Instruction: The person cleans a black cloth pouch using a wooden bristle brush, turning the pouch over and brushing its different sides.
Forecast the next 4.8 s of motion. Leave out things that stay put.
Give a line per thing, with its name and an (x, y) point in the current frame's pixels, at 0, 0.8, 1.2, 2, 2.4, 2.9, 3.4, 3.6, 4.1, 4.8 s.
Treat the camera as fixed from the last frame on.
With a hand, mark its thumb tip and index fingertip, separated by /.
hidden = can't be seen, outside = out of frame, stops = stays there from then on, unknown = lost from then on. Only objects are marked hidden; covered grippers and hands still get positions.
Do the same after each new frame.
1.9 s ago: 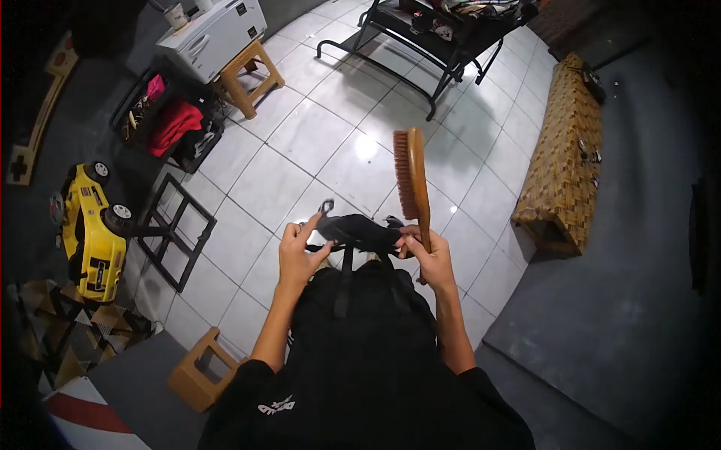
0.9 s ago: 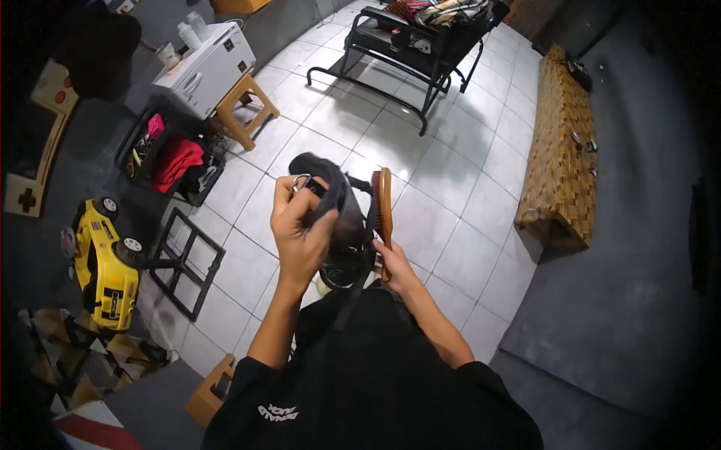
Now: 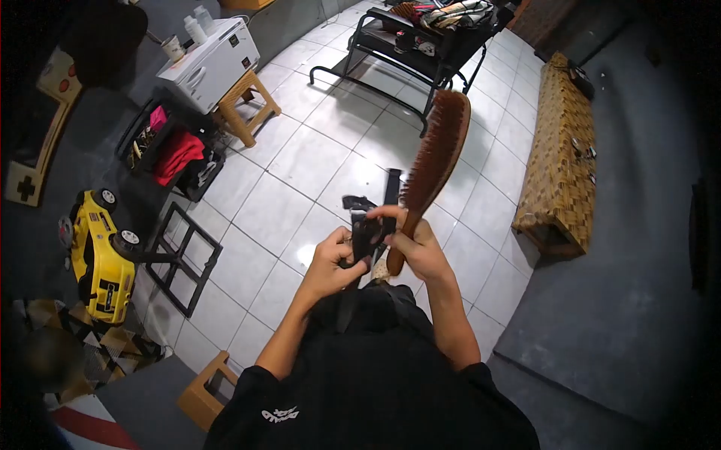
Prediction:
black cloth pouch with straps: (367, 231) (356, 251) (382, 245) (358, 277) (325, 272) (335, 298) (375, 296) (411, 296) (517, 318) (548, 323)
wooden bristle brush: (431, 169) (400, 209) (427, 190) (373, 228) (366, 244) (447, 250) (424, 232) (437, 257) (511, 280) (540, 280)
left hand: (368, 265)/(345, 263) (323, 241)/(321, 233) (298, 261)/(290, 243) (368, 270)/(369, 261) (352, 302)/(344, 295) (336, 322)/(337, 318) (383, 309)/(371, 305) (413, 284)/(401, 287) (525, 300)/(521, 297) (548, 304)/(549, 298)
right hand: (392, 241)/(375, 216) (389, 250)/(392, 245) (405, 229)/(409, 234) (394, 269)/(396, 261) (376, 292)/(377, 280) (410, 289)/(406, 285) (436, 267)/(440, 259) (448, 292)/(441, 299) (528, 311)/(507, 319) (549, 306)/(525, 311)

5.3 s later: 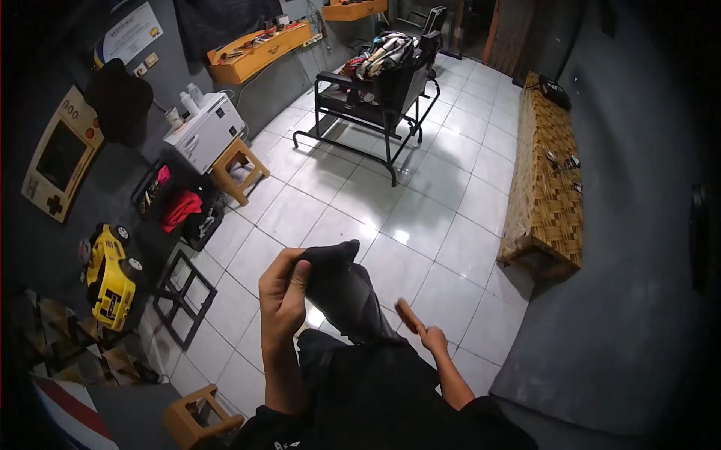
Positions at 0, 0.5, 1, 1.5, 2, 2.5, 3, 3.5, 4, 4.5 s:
black cloth pouch with straps: (344, 290) (348, 281) (336, 285) (311, 272) (358, 290) (358, 291) (348, 295) (355, 297) (343, 292) (332, 296)
wooden bristle brush: (411, 318) (380, 270) (392, 271) (398, 320) (371, 267) (398, 266) (400, 326) (376, 269) (396, 297) (397, 318)
left hand: (307, 260)/(319, 260) (322, 275)/(331, 259) (320, 263)/(327, 254) (255, 250)/(264, 245) (337, 263)/(348, 252) (359, 263)/(357, 257) (345, 258)/(343, 247) (350, 262)/(350, 250) (344, 261)/(344, 248) (316, 266)/(317, 255)
right hand: (416, 327)/(427, 334) (392, 296)/(390, 304) (406, 290)/(394, 307) (404, 322)/(415, 330) (388, 296)/(385, 303) (413, 291)/(402, 312) (409, 329)/(418, 337) (392, 295)/(384, 309) (408, 312)/(406, 329) (399, 325)/(410, 333)

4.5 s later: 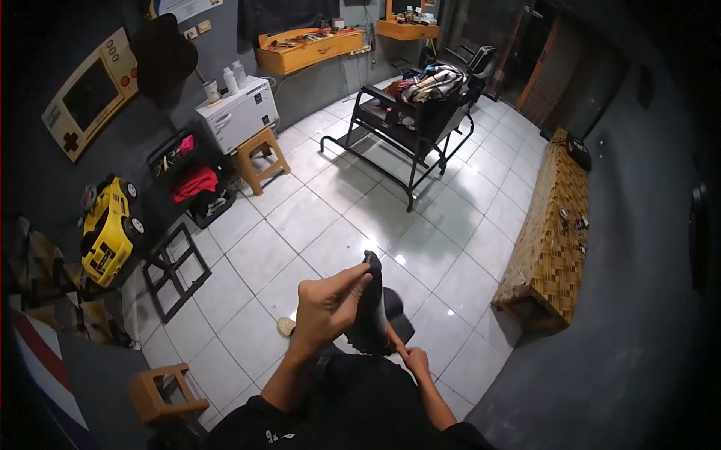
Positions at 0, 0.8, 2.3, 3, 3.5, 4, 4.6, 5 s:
black cloth pouch with straps: (372, 309) (360, 303) (392, 330) (372, 318) (370, 315) (384, 321) (388, 339) (372, 334)
wooden bristle brush: (395, 340) (392, 334) (413, 300) (393, 295) (388, 330) (380, 322) (361, 308) (399, 351)
left hand: (362, 279)/(365, 267) (356, 272)/(354, 261) (400, 295)/(405, 293) (374, 288)/(375, 278) (358, 299)/(369, 289) (353, 328)/(350, 322) (359, 358)/(358, 360) (315, 356)/(314, 354)
right hand: (396, 347)/(404, 357) (399, 344)/(408, 354) (423, 326)/(404, 323) (412, 319)/(390, 326) (399, 341)/(403, 350) (386, 329)/(390, 334) (393, 316)/(392, 332) (403, 347)/(412, 347)

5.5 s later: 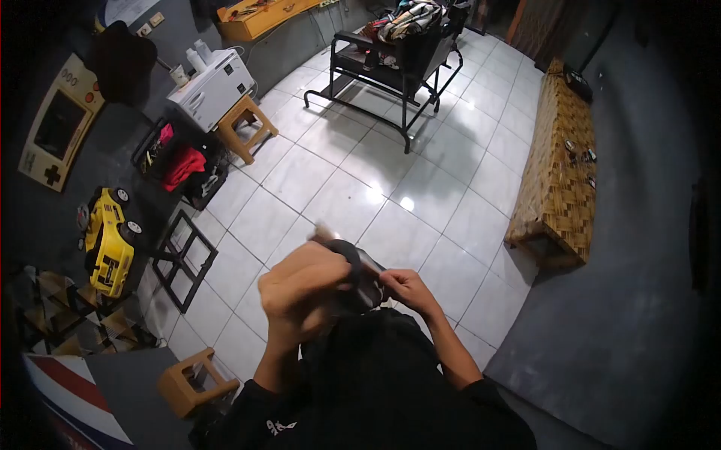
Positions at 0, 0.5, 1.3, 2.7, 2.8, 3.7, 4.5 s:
black cloth pouch with straps: (355, 281) (358, 280) (353, 286) (350, 259) (347, 254) (317, 245) (347, 270)
wooden bristle brush: (355, 256) (377, 249) (390, 255) (399, 300) (397, 276) (383, 253) (390, 265)
left hand: (344, 282)/(344, 267) (352, 278)/(349, 274) (359, 258)/(351, 253) (337, 231)/(346, 213) (337, 226)/(347, 207) (341, 259)/(325, 214) (343, 254)/(332, 208)
right hand: (384, 279)/(381, 291) (406, 272)/(401, 289) (411, 274)/(407, 290) (407, 309)/(417, 317) (409, 295)/(410, 305) (399, 285)/(396, 295) (407, 284)/(408, 294)

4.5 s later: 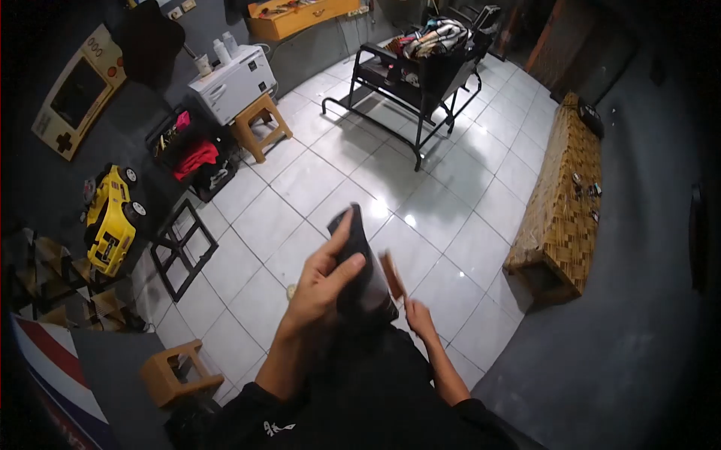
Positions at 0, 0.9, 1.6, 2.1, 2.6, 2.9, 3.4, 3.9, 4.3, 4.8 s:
black cloth pouch with straps: (363, 276) (342, 262) (329, 253) (339, 271) (373, 277) (346, 273) (340, 259) (315, 256) (325, 285) (335, 254)
wooden bristle brush: (393, 278) (366, 250) (368, 260) (379, 283) (392, 250) (393, 293) (380, 245) (382, 313) (344, 253) (374, 269)
left hand: (362, 259)/(354, 215) (347, 240)/(342, 200) (324, 236)/(312, 186) (331, 255)/(329, 201) (370, 264)/(373, 208) (342, 255)/(342, 199) (346, 243)/(325, 195) (306, 245)/(290, 193) (316, 246)/(321, 217) (320, 233)/(320, 204)
right hand: (407, 299)/(407, 309) (380, 285)/(368, 293) (389, 284)/(388, 298) (388, 291)/(392, 298) (410, 275)/(407, 295) (398, 299)/(409, 307) (398, 283)/(381, 301) (391, 320)/(400, 328) (381, 290)/(368, 307) (389, 297)/(387, 309)

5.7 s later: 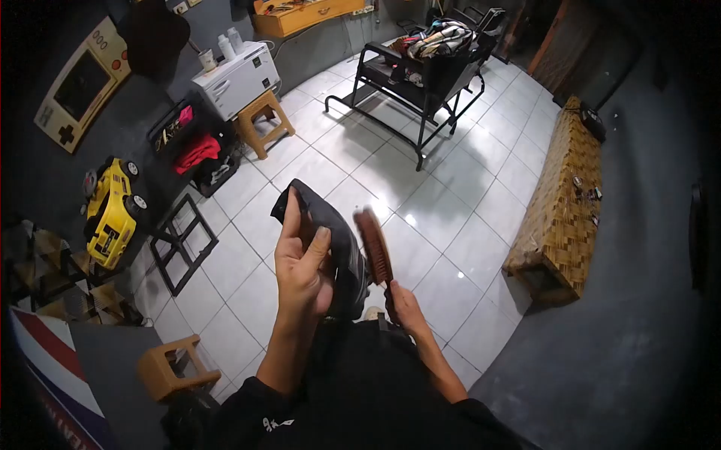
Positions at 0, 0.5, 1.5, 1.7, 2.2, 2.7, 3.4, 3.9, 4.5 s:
black cloth pouch with straps: (336, 247) (321, 236) (335, 241) (354, 253) (371, 270) (384, 280) (365, 275) (365, 282) (346, 271)
wooden bristle brush: (375, 250) (385, 309) (389, 290) (387, 237) (396, 228) (422, 220) (381, 295) (378, 247) (376, 279)
left hand: (324, 228)/(301, 190) (307, 227)/(279, 186) (325, 231)/(285, 189) (357, 254)/(334, 206) (368, 262)/(360, 236) (377, 266)/(367, 280) (361, 243)/(363, 232) (358, 250)/(365, 243) (347, 251)/(343, 223)
right hand: (395, 282)/(387, 301) (396, 317)/(402, 323) (395, 306)/(401, 318) (381, 282)/(384, 276) (381, 277)/(384, 260) (404, 277)/(403, 260) (395, 306)/(394, 310) (404, 283)/(392, 298) (392, 303)/(391, 308)

